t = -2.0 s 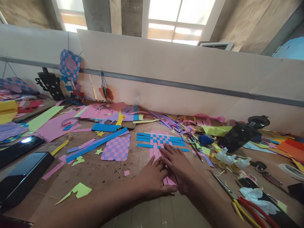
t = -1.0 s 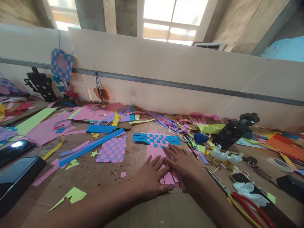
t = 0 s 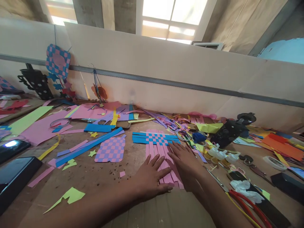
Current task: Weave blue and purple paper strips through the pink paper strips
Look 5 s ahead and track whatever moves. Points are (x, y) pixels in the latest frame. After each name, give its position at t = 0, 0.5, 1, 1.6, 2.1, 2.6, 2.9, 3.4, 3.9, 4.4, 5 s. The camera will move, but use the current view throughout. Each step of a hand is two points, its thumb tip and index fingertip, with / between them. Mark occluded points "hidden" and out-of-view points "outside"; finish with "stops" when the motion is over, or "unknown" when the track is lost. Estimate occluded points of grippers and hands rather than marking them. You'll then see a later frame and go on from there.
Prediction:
right hand: (169, 153)/(167, 145) (169, 154)/(168, 145) (165, 154)/(162, 145) (163, 154)/(161, 145) (163, 157)/(161, 146) (163, 157)/(161, 146) (162, 157)/(160, 146) (160, 160)/(157, 149) (157, 165)/(152, 154) (158, 164)/(155, 152) (158, 164)/(156, 152)

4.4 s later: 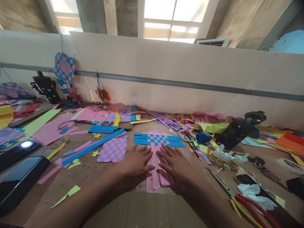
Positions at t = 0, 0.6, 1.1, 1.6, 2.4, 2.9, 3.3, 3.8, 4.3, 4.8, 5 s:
long blue paper strip: (95, 146) (95, 146) (95, 146) (95, 146) (95, 146) (95, 146) (95, 146) (96, 146) (99, 135) (105, 125) (112, 132)
left hand: (154, 168)/(154, 154) (155, 169)/(155, 156) (155, 170)/(157, 156) (159, 174)/(160, 159) (154, 160)/(152, 146) (150, 152)/(148, 141) (149, 150)/(147, 139) (113, 138)/(112, 134) (109, 131)/(110, 133) (112, 122)/(113, 126) (120, 122)/(121, 125)
right hand: (160, 165)/(156, 153) (160, 165)/(157, 153) (162, 164)/(160, 152) (163, 163)/(162, 151) (167, 158)/(166, 147) (168, 154)/(167, 144) (164, 151)/(163, 142) (168, 151)/(166, 141) (169, 153)/(166, 144) (170, 151)/(167, 142) (170, 151)/(166, 141)

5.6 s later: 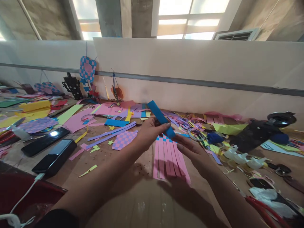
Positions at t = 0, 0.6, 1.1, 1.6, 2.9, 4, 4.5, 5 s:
long blue paper strip: (166, 125) (217, 140) (227, 148) (223, 161) (196, 156) (204, 158) (194, 159) hidden
left hand: (173, 122)/(167, 123) (197, 146)/(194, 140) (188, 177)/(187, 177) (188, 150)/(185, 152) (166, 155)/(166, 153) (176, 159)/(175, 161) (175, 150)/(174, 151) (164, 154)/(169, 149)
right hand: (176, 145)/(170, 136) (207, 141)/(207, 143) (213, 141)/(213, 144) (210, 160)/(205, 165) (182, 155)/(177, 151) (187, 151)/(186, 154) (178, 156)/(178, 161) unknown

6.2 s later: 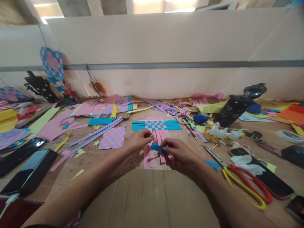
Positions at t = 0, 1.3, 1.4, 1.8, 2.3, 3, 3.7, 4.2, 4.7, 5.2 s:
long blue paper strip: (183, 156) (177, 158) (177, 158) (179, 157) (179, 157) (181, 156) (176, 152) stops
left hand: (153, 137)/(152, 141) (142, 158)/(145, 155) (141, 162)/(145, 158) (143, 164)/(143, 160) (141, 160)/(142, 161) (148, 164)/(148, 155) (147, 157)/(150, 150) (143, 162)/(146, 160) (144, 162)/(149, 163) (145, 163)/(150, 164)
right hand: (161, 149)/(161, 150) (155, 158)/(151, 156) (156, 159)/(153, 157) (154, 158)/(155, 161) (155, 157)/(155, 162) (157, 154)/(157, 158) (158, 151)/(150, 150) (158, 152)/(154, 155) stops

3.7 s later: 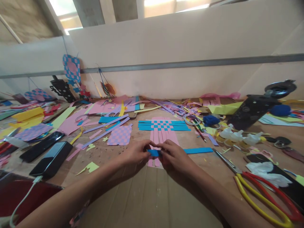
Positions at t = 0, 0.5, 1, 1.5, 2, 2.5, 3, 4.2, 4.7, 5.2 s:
long blue paper strip: (181, 152) (182, 152) (182, 152) (182, 152) (182, 152) (183, 152) (183, 152) (178, 152) (176, 152) (175, 151)
left hand: (152, 155)/(155, 149) (147, 160)/(151, 158) (148, 159)/(154, 161) (149, 161)/(155, 162) (147, 163)/(153, 163) (146, 164)/(154, 159) (152, 157)/(151, 161) (148, 156)/(155, 146) (146, 153)/(147, 154) (145, 154)/(145, 154)
right hand: (163, 149)/(155, 148) (162, 151)/(158, 154) (162, 151)/(159, 153) (162, 151)/(159, 153) (162, 151)/(159, 154) (162, 152)/(159, 153) (162, 151)/(159, 154) (170, 143)/(166, 144) (188, 165)/(179, 154) (185, 166)/(179, 154)

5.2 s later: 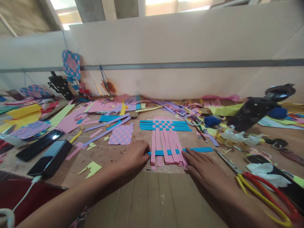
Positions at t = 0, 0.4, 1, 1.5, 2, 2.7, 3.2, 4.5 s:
long blue paper strip: (178, 151) (177, 151) (176, 148) (176, 149) (175, 149) (175, 149) (176, 148) (169, 139)
left hand: (147, 154)/(147, 154) (142, 148)/(144, 150) (140, 144)/(143, 145) (150, 151)/(153, 147) (152, 155)/(152, 146) (146, 145)/(148, 143) (148, 142)/(149, 140) (142, 135)/(145, 136)
right hand: (187, 166)/(181, 154) (189, 165)/(182, 153) (187, 164)/(182, 150) (174, 171)/(168, 155) (175, 173)/(169, 158) (175, 173)/(169, 158) (175, 174)/(169, 158) (180, 155)/(179, 143)

